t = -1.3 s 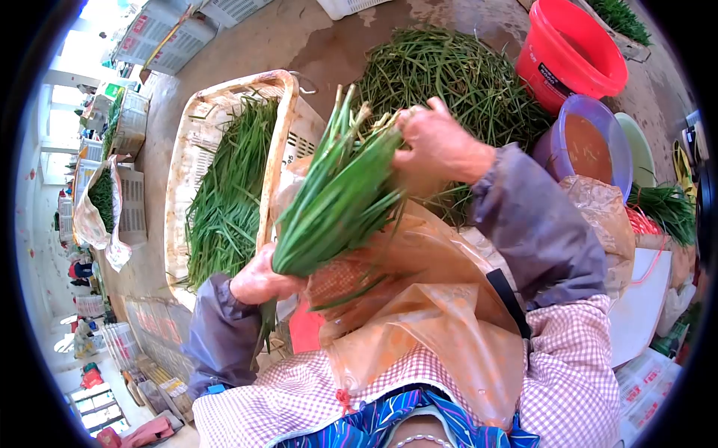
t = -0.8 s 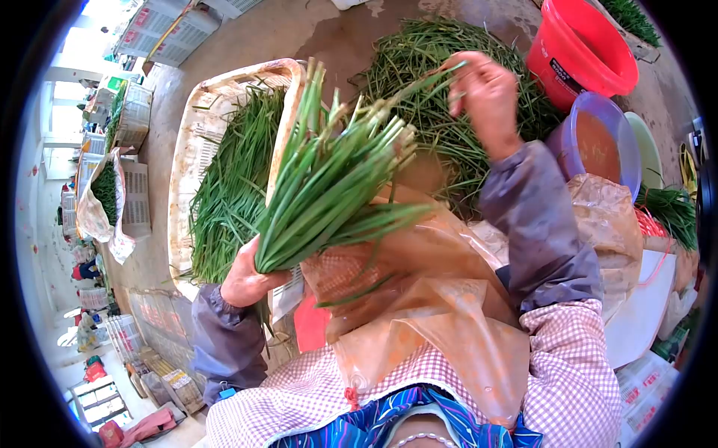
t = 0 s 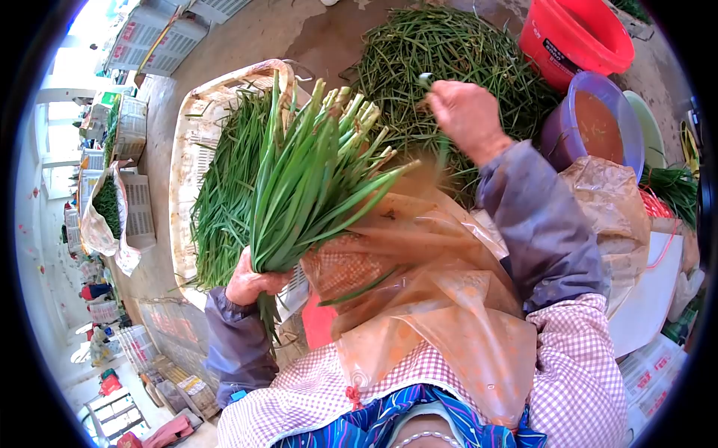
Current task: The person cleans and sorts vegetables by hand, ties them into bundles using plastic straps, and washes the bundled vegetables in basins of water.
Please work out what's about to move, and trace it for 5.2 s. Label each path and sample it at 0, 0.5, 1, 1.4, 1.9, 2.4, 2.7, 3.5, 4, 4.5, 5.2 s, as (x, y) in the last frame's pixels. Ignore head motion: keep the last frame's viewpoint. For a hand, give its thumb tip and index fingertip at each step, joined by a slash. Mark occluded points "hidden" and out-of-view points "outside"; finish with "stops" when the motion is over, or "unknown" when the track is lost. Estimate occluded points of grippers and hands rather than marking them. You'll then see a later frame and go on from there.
bunch of green garlic chives: (306, 179) (310, 182) (312, 179) (307, 178) (310, 179) (302, 183) (303, 180) (302, 180) (302, 179) (306, 171) (332, 176)
left hand: (285, 281)/(290, 255) (289, 279)/(291, 259) (287, 277)/(292, 249) (285, 272)/(292, 259) (286, 276)/(294, 253) (283, 276)/(297, 252) (285, 274)/(301, 251) (287, 272)/(303, 250) (286, 274)/(303, 252) (288, 273)/(301, 245) (292, 270)/(304, 241)
right hand: (423, 99)/(427, 99) (381, 107)/(389, 99) (366, 128)/(362, 117) (423, 71)/(412, 73) (373, 145)/(357, 163) (455, 91)/(443, 95) (413, 143)/(411, 149) (388, 146)/(375, 134) (432, 91)/(425, 100) (387, 109)/(382, 109) (406, 113)/(398, 115)

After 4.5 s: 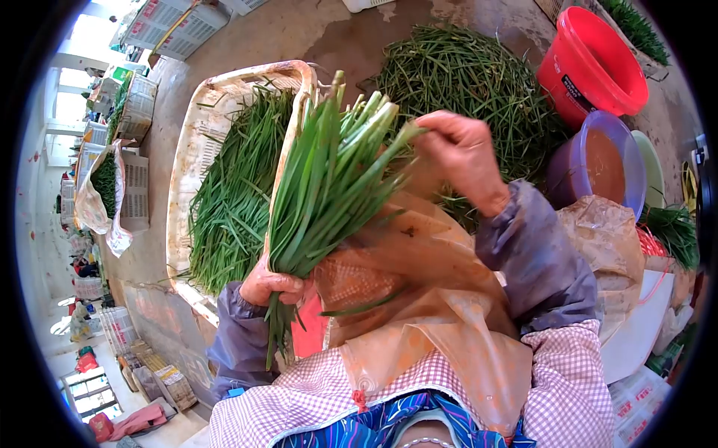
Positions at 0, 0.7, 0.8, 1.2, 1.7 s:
bunch of green garlic chives: (325, 181) (355, 192) (364, 194) (359, 201) (379, 205)
left hand: (297, 284)/(311, 256) (301, 281)/(315, 252) (304, 278)/(318, 252) (303, 282)/(321, 243) (316, 271)/(328, 236)
right hand: (420, 133)/(414, 132) (437, 139)/(429, 140) (470, 107)/(462, 108) (417, 157)/(401, 147) (458, 123)/(455, 123)

